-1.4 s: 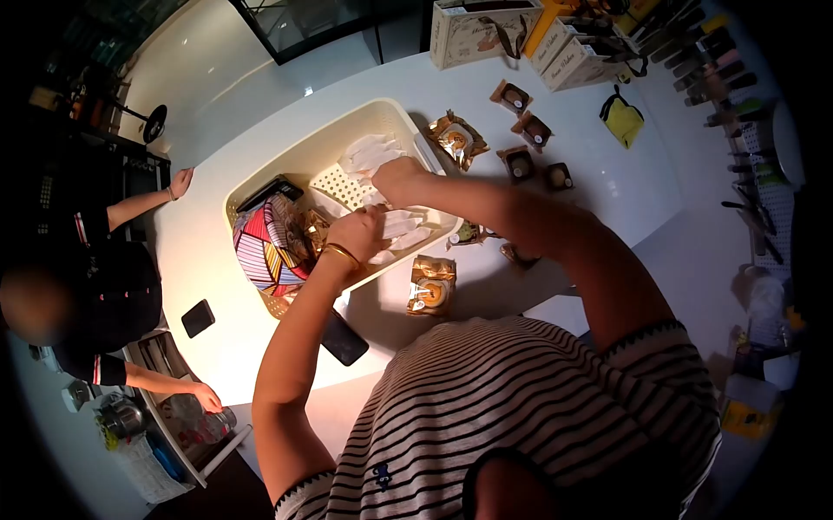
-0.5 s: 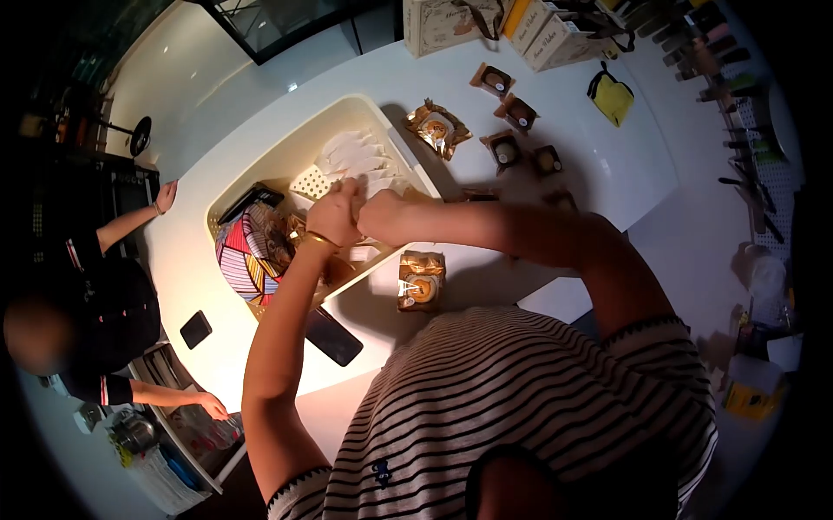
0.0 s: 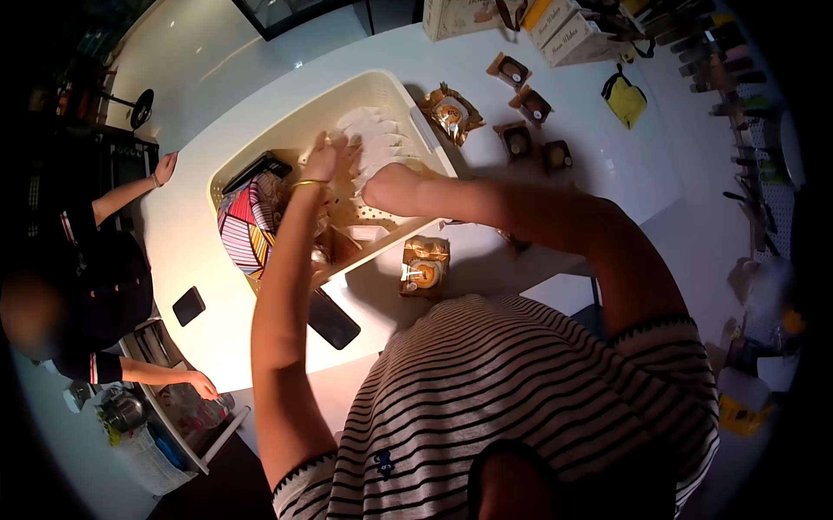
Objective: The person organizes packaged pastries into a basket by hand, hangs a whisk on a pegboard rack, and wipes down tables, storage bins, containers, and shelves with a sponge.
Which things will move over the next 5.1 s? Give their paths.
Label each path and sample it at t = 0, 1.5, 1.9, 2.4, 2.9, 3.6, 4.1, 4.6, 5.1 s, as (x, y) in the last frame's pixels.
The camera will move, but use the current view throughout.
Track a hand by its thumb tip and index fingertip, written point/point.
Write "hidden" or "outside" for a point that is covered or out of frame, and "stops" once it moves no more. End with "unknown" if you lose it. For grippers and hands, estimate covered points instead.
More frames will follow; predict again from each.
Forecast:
white pastry packet: (366, 234) hidden (393, 215) (388, 216) (418, 217) stops
white pastry packet: hidden hidden hidden (313, 130) (348, 167) (352, 137) hidden hidden hidden
white pastry packet: hidden hidden hidden hidden hidden (300, 150) (345, 141) (341, 131) (345, 132)
left hand: (332, 140)/(322, 135) (323, 228)/(320, 212) (325, 169)/(321, 163) (297, 128)/(315, 117) (363, 198)/(366, 167) (310, 174)/(302, 151) (339, 152)/(340, 136) (319, 150)/(312, 130) (342, 142)/(334, 133)
right hand: (381, 201)/(385, 202) (345, 252)/(347, 241) (417, 213)/(392, 205) (406, 222)/(386, 204) (380, 175)/(364, 161) (366, 138)/(361, 129) (371, 145)/(364, 139) (349, 132)/(342, 128) (376, 138)/(364, 140)

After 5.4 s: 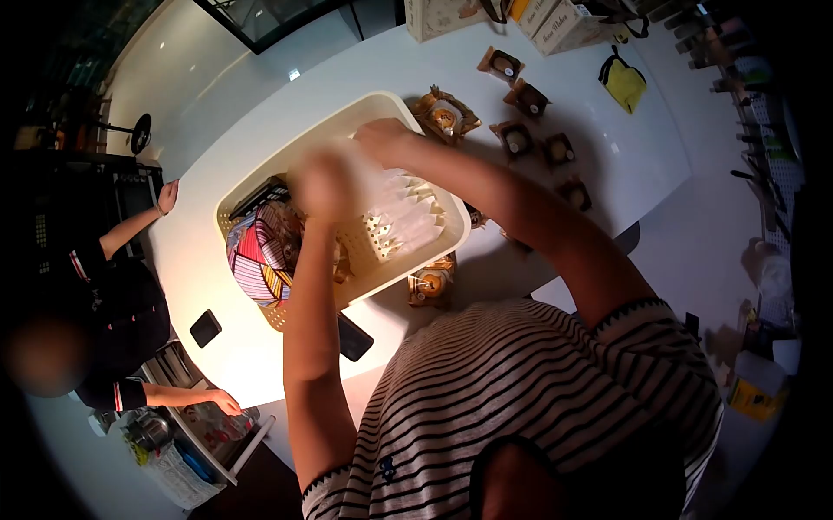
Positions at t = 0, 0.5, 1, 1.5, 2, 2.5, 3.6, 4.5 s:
large gold-wrapped pastry: (338, 259) (338, 259) (338, 259) (338, 259) (338, 259) (338, 259) (331, 249) (331, 164)
left hand: (340, 165)/(339, 151) (346, 151)/(341, 152) (330, 157)/(350, 163) (358, 191)/(365, 193) (377, 196)/(393, 201) (388, 192)/(401, 195) (310, 291)/(305, 276) (320, 159)/(319, 153)
right hand: (373, 152)/(372, 155) (398, 111)/(388, 89) (396, 113)/(384, 95) (566, 26)/(568, 23) (423, 144)/(420, 127) (425, 145)/(419, 131) (338, 223)/(334, 226) (450, 112)/(450, 83)

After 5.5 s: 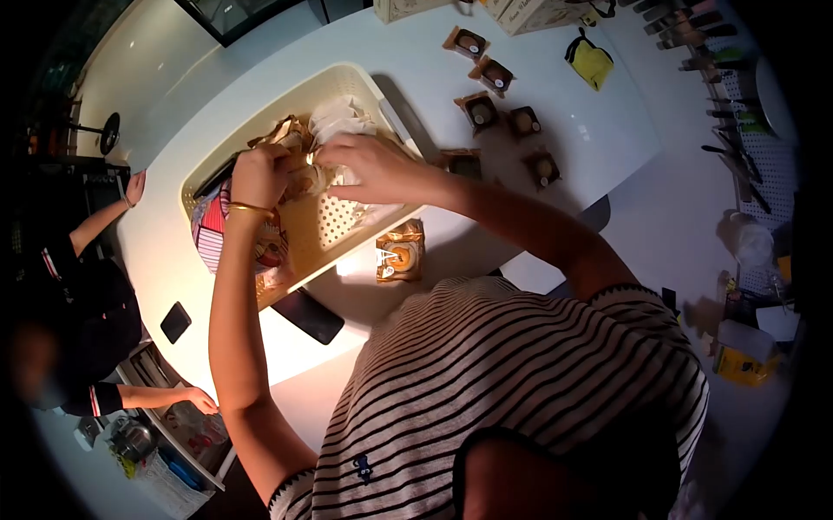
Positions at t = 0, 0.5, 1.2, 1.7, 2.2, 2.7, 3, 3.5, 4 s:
large gold-wrapped pastry: (400, 252) (399, 257) (315, 246) (313, 194) (307, 207) stops
wrapped white mooncake: (479, 112) (479, 112) (479, 112) (479, 112) (476, 110) (458, 133) (308, 116) (338, 97) (333, 96)
wrapped yellow mooncake: (523, 122) (523, 122) (523, 122) (523, 122) (523, 122) (520, 124) (518, 126) (458, 127) (329, 124)
left hand: (288, 157)/(288, 151) (283, 169)/(279, 163) (210, 227)/(208, 215) (311, 202)/(293, 205) (454, 132)/(438, 108) (473, 117)/(457, 99) (317, 115)/(307, 94) (332, 100)/(323, 80) (346, 120)/(336, 105)
right hand: (335, 191)/(320, 159) (415, 238)/(412, 230) (328, 219)/(310, 208) (318, 165)/(314, 160) (476, 129)/(490, 97) (528, 132)/(529, 93) (530, 134)/(527, 106) (455, 148)/(473, 113) (411, 118)/(429, 70)

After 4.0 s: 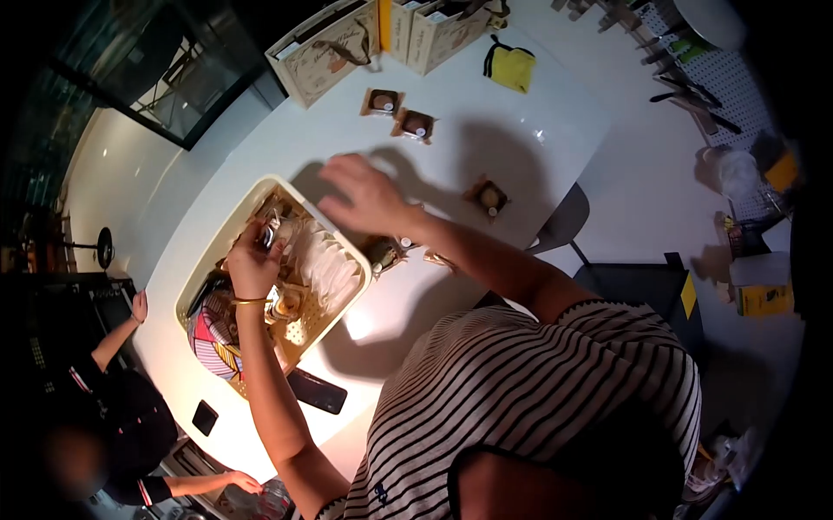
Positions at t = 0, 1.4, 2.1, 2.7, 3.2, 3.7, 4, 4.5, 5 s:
wrapped brown mooncake: (381, 103) (375, 101) (380, 107) (286, 256) (298, 250) stops
wrapped brown mooncake: (414, 125) (283, 236) (292, 226) (290, 229) stops
wrapped yellow mooncake: (269, 234) (277, 218) stops
wrapped green mooncake: (409, 229) (409, 229) (409, 229) (408, 220) (408, 210) (297, 270) (303, 258) (317, 256) (317, 256)
wrapped green mooncake: (383, 255) (383, 255) (383, 255) (383, 255) (383, 255) (383, 255) (379, 248) (359, 301) (327, 284)
left hand: (277, 232)/(266, 220) (291, 251)/(275, 239) (291, 251)/(275, 238) (297, 262)/(286, 252) (299, 273)/(279, 265) (317, 285)/(295, 267) (317, 274)/(291, 262) (363, 326)/(335, 289) (338, 299)/(310, 284)
right hand: (325, 215)/(325, 167) (378, 114)/(381, 91) (378, 119)/(387, 87) (337, 251)/(322, 227) (408, 228)/(403, 189) (378, 257)/(384, 221) (375, 270)/(382, 222) (361, 316)/(347, 271) (446, 258)/(445, 226)

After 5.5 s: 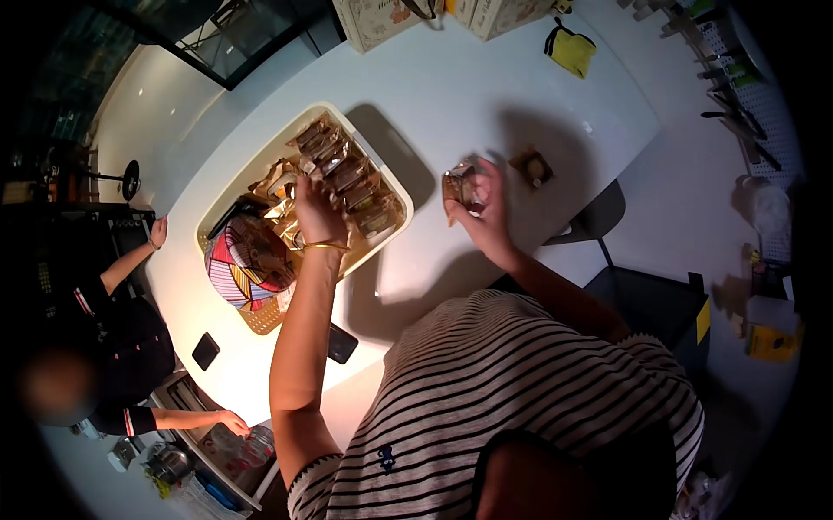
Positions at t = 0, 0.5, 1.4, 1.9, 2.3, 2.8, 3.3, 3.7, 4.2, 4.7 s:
wrapped cream mooncake: (532, 168) (532, 168) (532, 168) (528, 166) (406, 157) (280, 227) (286, 191) (251, 210) (293, 200) (302, 191)
wrapped cream mooncake: (465, 187) (418, 187) (291, 200) (286, 179) (284, 165) hidden hidden hidden hidden hidden
left hand: (299, 173)/(314, 167) (313, 169)/(336, 158) (293, 204)/(285, 188) (286, 183)/(282, 160) (294, 180)/(284, 145) (300, 238)/(293, 213) (282, 197)/(274, 177) (252, 219)/(244, 207) (294, 201)/(282, 182) (314, 196)/(296, 181)
right hand: (446, 205)/(478, 162) (402, 217)/(435, 161) (339, 241)/(333, 198) (523, 181)/(536, 148) (396, 190)/(413, 116) (300, 254)/(277, 191) (341, 173)/(339, 157) (302, 162)/(288, 152) (306, 153)/(297, 148) (302, 158)/(300, 147)

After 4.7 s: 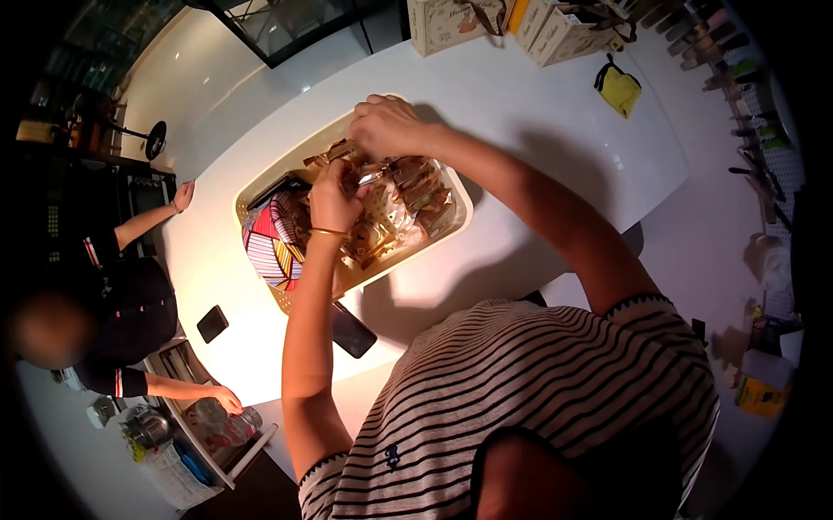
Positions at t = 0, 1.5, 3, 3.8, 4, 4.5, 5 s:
large gold-wrapped pastry: hidden hidden (335, 174) (322, 188) stops
wrapped cream mooncake: (359, 179) (341, 187) (414, 128) (327, 203) (322, 213) (344, 284) (325, 235)
left hand: (369, 186)/(353, 168) (360, 204)/(335, 169) (359, 203)/(358, 185) (367, 217)/(337, 176) (369, 233)/(347, 195) (348, 274)/(342, 268) (316, 304)/(312, 296)
right hand: (365, 146)/(364, 135) (380, 182)/(342, 162) (409, 103)/(400, 112) (354, 146)/(362, 136) (354, 161)/(362, 144) (377, 225)/(364, 180) (338, 197)/(342, 166)

